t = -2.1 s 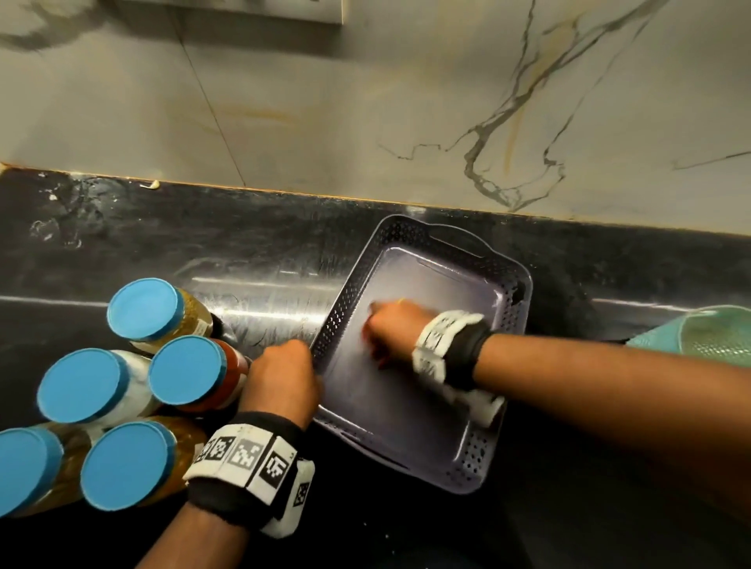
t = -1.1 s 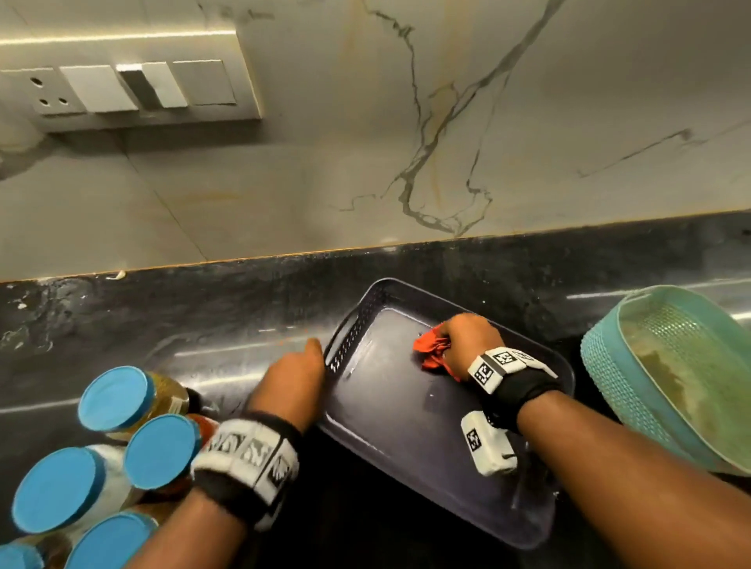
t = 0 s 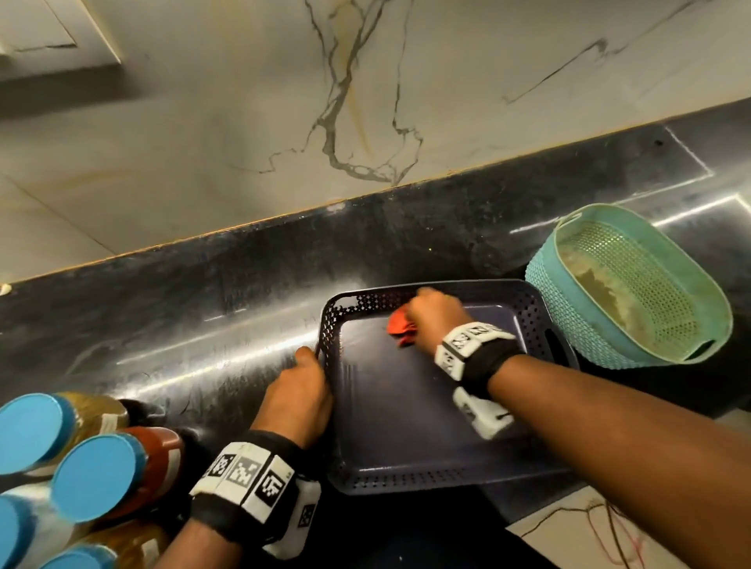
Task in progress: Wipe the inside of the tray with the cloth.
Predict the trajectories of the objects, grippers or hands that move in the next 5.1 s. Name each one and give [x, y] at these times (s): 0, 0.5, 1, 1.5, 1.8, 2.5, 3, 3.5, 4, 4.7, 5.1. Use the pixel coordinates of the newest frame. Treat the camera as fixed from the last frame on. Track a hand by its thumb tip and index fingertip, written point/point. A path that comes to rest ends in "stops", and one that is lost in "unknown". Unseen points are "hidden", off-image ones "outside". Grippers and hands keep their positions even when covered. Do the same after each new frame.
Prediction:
dark purple plastic tray: [444, 385] [452, 382] [446, 388] [435, 369] [423, 353] [411, 354] [405, 355] [406, 346] [412, 375] [405, 359] [414, 365]
orange-red cloth: [401, 324] [362, 401] [355, 458] [354, 439] [431, 329] [344, 335] [449, 318] [338, 449] [392, 345] [343, 460] [311, 352]
left hand: [321, 375]/[317, 370] [322, 369]/[318, 360] [312, 376]/[312, 365] [301, 376]/[297, 355] [305, 374]/[298, 359] [297, 371]/[291, 363] [289, 372]/[282, 355] [288, 366]/[283, 354] [281, 363]/[274, 350] [285, 380]/[278, 364] [297, 373]/[284, 369]
right hand: [403, 336]/[406, 326] [360, 379]/[359, 381] [367, 431]/[363, 423] [386, 425]/[394, 424] [444, 331]/[436, 328] [357, 352]/[350, 347] [454, 331]/[454, 312] [341, 443]/[334, 433] [407, 350]/[406, 342] [355, 449]/[356, 436] [333, 354]/[329, 350]

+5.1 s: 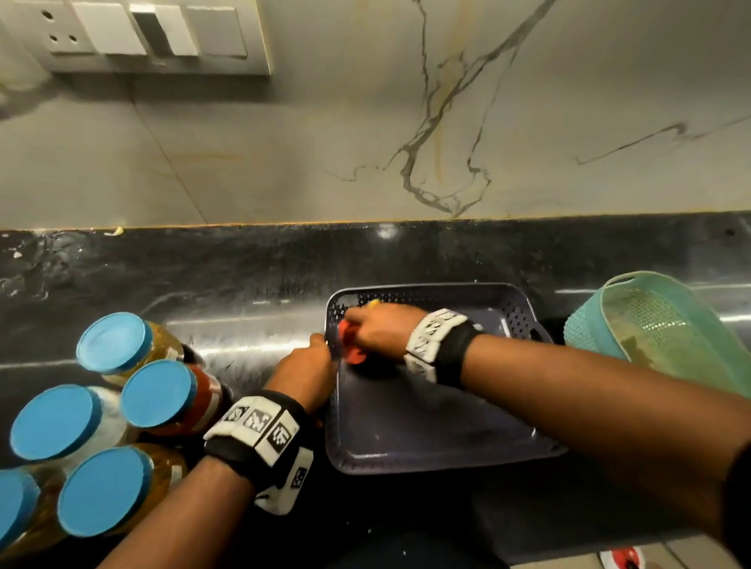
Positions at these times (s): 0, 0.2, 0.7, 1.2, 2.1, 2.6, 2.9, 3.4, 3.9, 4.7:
dark purple plastic tray: [440, 378] [433, 382] [431, 384] [434, 382] [434, 377] [443, 382] [441, 364] [437, 362] [441, 371] [440, 371]
orange-red cloth: [350, 341] [370, 334] [421, 320] [336, 453] [356, 448] [389, 330] [332, 306] [337, 337] [337, 354] [312, 308]
left hand: [333, 356]/[322, 351] [329, 360]/[318, 356] [335, 371]/[328, 356] [326, 368]/[322, 356] [321, 367]/[318, 356] [347, 394]/[326, 367] [337, 397]/[331, 354] [337, 390]/[328, 346] [338, 403]/[341, 358] [340, 405]/[320, 437]
right hand: [368, 348]/[365, 344] [379, 349]/[389, 337] [422, 320]/[430, 315] [375, 435]/[380, 428] [376, 431]/[376, 427] [398, 335]/[400, 333] [323, 322]/[328, 319] [338, 350]/[342, 347] [341, 368]/[347, 363] [327, 320]/[317, 310]

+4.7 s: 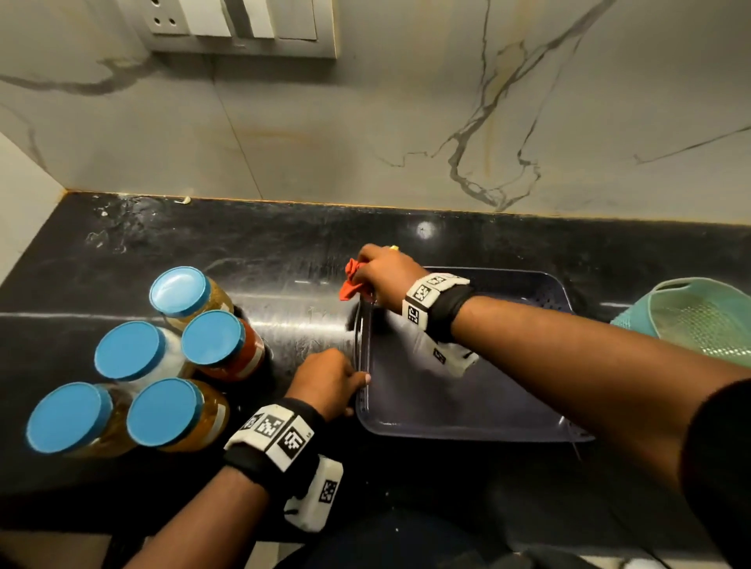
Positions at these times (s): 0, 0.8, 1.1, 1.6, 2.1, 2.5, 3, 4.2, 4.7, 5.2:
orange-red cloth: [352, 280] [361, 353] [367, 331] [392, 328] [380, 430] [355, 392] [406, 427] [396, 430] [373, 413] [377, 408]
left hand: [370, 373]/[348, 399] [361, 379]/[350, 386] [370, 375]/[351, 391] [352, 317]/[338, 347] [355, 336]/[353, 346] [355, 335]/[347, 343] [354, 337]/[346, 348] [345, 388]/[339, 385] [352, 388]/[343, 378] [355, 391]/[344, 372]
right hand: [365, 293]/[356, 284] [376, 372]/[363, 368] [373, 340]/[365, 335] [383, 320]/[390, 321] [369, 418]/[376, 423] [371, 411]/[358, 409] [406, 434]/[398, 434] [416, 432]/[415, 438] [381, 451]/[365, 430] [388, 438]/[370, 432]

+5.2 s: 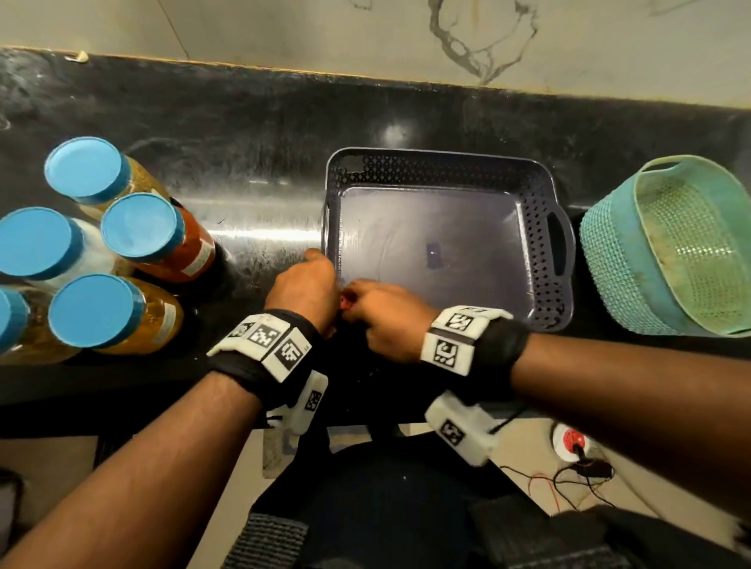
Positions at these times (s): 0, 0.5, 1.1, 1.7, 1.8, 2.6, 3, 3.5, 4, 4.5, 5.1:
dark purple plastic tray: [444, 243] [442, 241] [402, 218] [401, 231] [401, 231] [405, 216] [414, 223] stops
orange-red cloth: [346, 300] [389, 310] [414, 299] [406, 339] [389, 319] [416, 331] [388, 330] [399, 331] [428, 326] [483, 307] [393, 340]
left hand: [322, 285]/[309, 267] [325, 271]/[317, 274] [323, 247]/[313, 267] [326, 251]/[316, 257] [323, 246]/[314, 249] [325, 215]/[302, 221] [351, 267]/[327, 252] [353, 273]/[332, 257] [346, 271]/[325, 253] [342, 266]/[324, 252] [339, 261]/[319, 241]
right hand: [358, 328]/[340, 325] [403, 336]/[394, 332] [424, 310]/[408, 305] [413, 334]/[425, 334] [385, 309]/[372, 309] [442, 344]/[422, 344] [402, 336]/[400, 341] [416, 337]/[423, 338] [447, 313]/[431, 306] [479, 308]/[474, 310] [399, 342]/[380, 335]

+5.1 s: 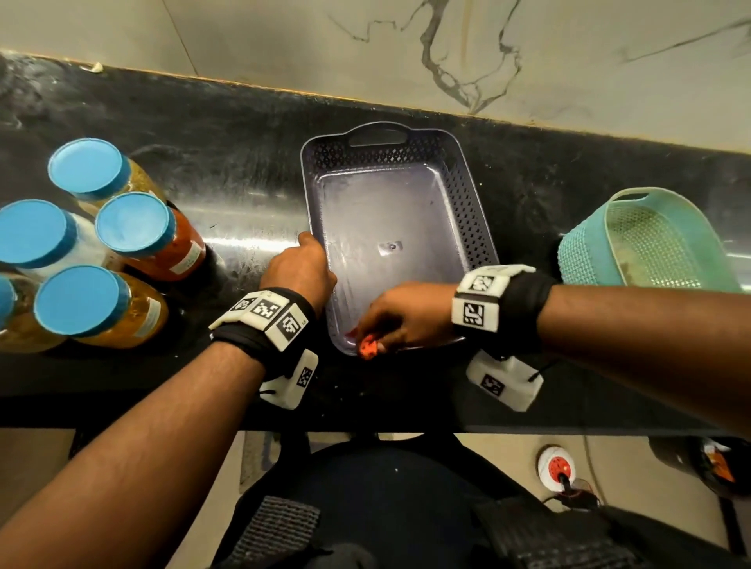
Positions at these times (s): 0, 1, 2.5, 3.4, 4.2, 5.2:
dark purple plastic tray: [395, 238] [394, 234] [386, 219] [399, 229] [401, 225] [410, 231]
orange-red cloth: [370, 346] [446, 313] [451, 282] [442, 335] [407, 326] [442, 289]
left hand: [323, 268]/[307, 249] [319, 262]/[302, 245] [305, 222]/[288, 207] [350, 341]/[362, 325] [328, 315]/[348, 302] [329, 293]/[334, 301]
right hand: [376, 348]/[358, 342] [452, 311]/[427, 305] [464, 298]/[444, 275] [451, 327]/[436, 325] [414, 344]/[380, 317] [429, 294]/[445, 283]

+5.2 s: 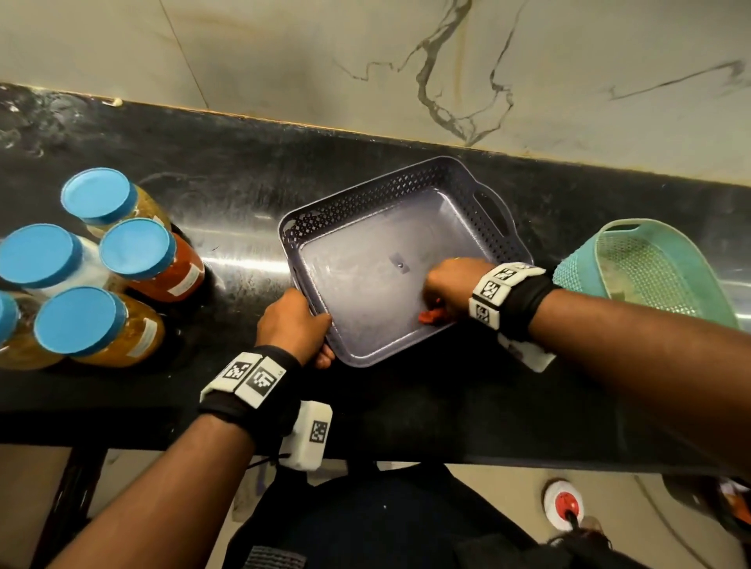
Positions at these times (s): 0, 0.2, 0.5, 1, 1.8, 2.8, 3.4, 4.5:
dark purple plastic tray: [401, 258] [403, 259] [399, 255] [405, 260] [401, 256] [415, 252] [399, 253] [378, 236]
orange-red cloth: [434, 316] [409, 319] [351, 349] [338, 345] [470, 292] [518, 303] [498, 267] [397, 316]
left hand: [321, 317]/[325, 325] [324, 312]/[319, 311] [321, 311]/[298, 296] [322, 306]/[298, 289] [313, 290]/[290, 275] [317, 274]/[299, 258] [303, 274]/[288, 259] [289, 262]/[275, 267]
right hand: [421, 320]/[438, 310] [408, 323]/[414, 313] [358, 352]/[372, 349] [331, 346]/[340, 331] [474, 284]/[467, 277] [534, 283]/[527, 300] [533, 256]/[514, 257] [401, 315]/[397, 300]

